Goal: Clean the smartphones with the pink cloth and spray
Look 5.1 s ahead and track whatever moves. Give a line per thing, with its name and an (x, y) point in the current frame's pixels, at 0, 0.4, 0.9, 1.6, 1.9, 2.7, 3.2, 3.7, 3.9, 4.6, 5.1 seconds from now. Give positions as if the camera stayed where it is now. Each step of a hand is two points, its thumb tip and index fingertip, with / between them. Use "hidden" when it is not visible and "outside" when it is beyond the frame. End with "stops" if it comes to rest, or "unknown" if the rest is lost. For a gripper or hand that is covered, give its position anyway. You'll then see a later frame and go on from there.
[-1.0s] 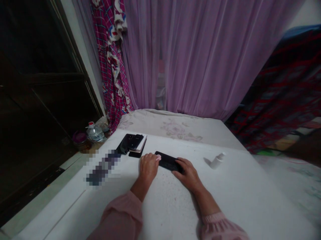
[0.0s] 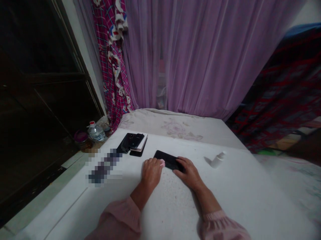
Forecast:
small pink cloth: (162, 163) (159, 156) (166, 153) (161, 151) (169, 156) (162, 160) (179, 157) (178, 157) (178, 158) (169, 157) (169, 159)
left hand: (162, 164)/(163, 164) (159, 156)/(159, 159) (165, 152)/(165, 154) (161, 150)/(161, 154) (169, 156)/(169, 156) (162, 169)/(159, 154) stops
right hand: (175, 169)/(175, 160) (175, 170)/(175, 160) (175, 170)/(175, 160) (175, 170)/(175, 160) (174, 170)/(175, 160) (168, 162)/(163, 155) (182, 160)/(180, 155) (180, 162)/(176, 156) (177, 158)/(176, 158) (171, 160)/(167, 154) (168, 165)/(166, 158)

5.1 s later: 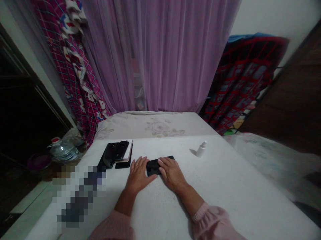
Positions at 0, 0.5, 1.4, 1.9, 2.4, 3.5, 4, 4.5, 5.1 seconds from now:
small pink cloth: (160, 162) (160, 162) (162, 158) (164, 158) (166, 160) (166, 161) (167, 161) (163, 161) (165, 158)
right hand: (161, 168)/(157, 161) (160, 169)/(157, 162) (160, 166)/(160, 157) (165, 160)/(164, 155) (168, 159)/(168, 158) (168, 163)/(164, 165) (168, 162)/(167, 160) (163, 165)/(161, 162) (165, 164)/(163, 163)

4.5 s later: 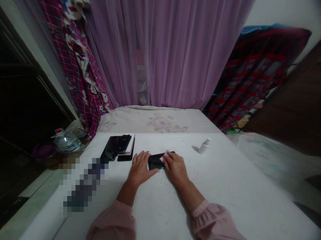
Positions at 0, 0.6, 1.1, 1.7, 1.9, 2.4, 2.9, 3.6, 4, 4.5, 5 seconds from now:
small pink cloth: (164, 157) (166, 154) (167, 153) (168, 154) (168, 154) (168, 155) (169, 155) (172, 156) (172, 154) (172, 152) (176, 158)
right hand: (164, 160)/(162, 157) (166, 159)/(164, 159) (165, 158)/(164, 157) (167, 159)/(165, 159) (166, 159)/(164, 159) (166, 162)/(165, 161) (169, 161)/(167, 161) (175, 162)/(173, 163) (175, 159)/(172, 160) (172, 156)/(171, 156) (176, 164)/(174, 164)

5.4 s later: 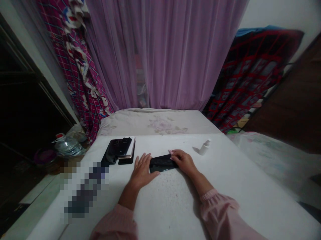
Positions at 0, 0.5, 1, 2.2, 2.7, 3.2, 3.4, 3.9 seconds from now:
small pink cloth: (171, 153) (159, 156) (167, 154) (178, 163) (166, 164) (176, 159) (176, 159) (173, 156)
right hand: (173, 156)/(171, 157) (160, 159)/(159, 159) (168, 158)/(166, 159) (178, 169)/(176, 169) (167, 169)/(164, 171) (177, 164)/(175, 164) (175, 165)/(171, 161) (174, 160)/(170, 158)

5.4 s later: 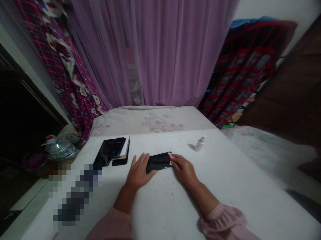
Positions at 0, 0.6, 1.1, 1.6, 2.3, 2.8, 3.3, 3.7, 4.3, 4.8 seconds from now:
small pink cloth: (171, 157) (169, 154) (170, 156) (169, 153) (163, 153) (164, 153) (160, 155) (166, 153) (168, 155) (171, 157)
right hand: (172, 162)/(168, 160) (170, 157)/(166, 156) (171, 158)/(168, 158) (171, 155)/(168, 158) (163, 154)/(162, 155) (166, 154)/(164, 154) (161, 156)/(159, 156) (168, 154)/(165, 154) (171, 157)/(167, 156) (173, 163)/(170, 162)

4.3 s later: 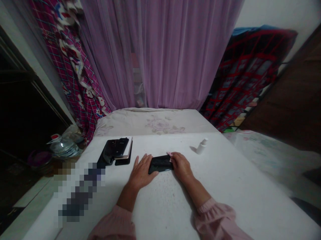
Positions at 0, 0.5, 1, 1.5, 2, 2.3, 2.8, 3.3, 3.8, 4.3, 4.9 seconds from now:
small pink cloth: (170, 156) (173, 158) (160, 156) (167, 154) (158, 160) (169, 162) (162, 162) (174, 158) (168, 153) (172, 156) (157, 157)
right hand: (172, 158)/(169, 157) (175, 164)/(171, 163) (162, 157)/(158, 157) (168, 155)/(166, 155) (160, 163)/(157, 164) (171, 167)/(168, 168) (165, 168)/(161, 168) (176, 164)/(173, 164) (171, 156)/(168, 154) (173, 160)/(170, 160) (159, 158)/(156, 159)

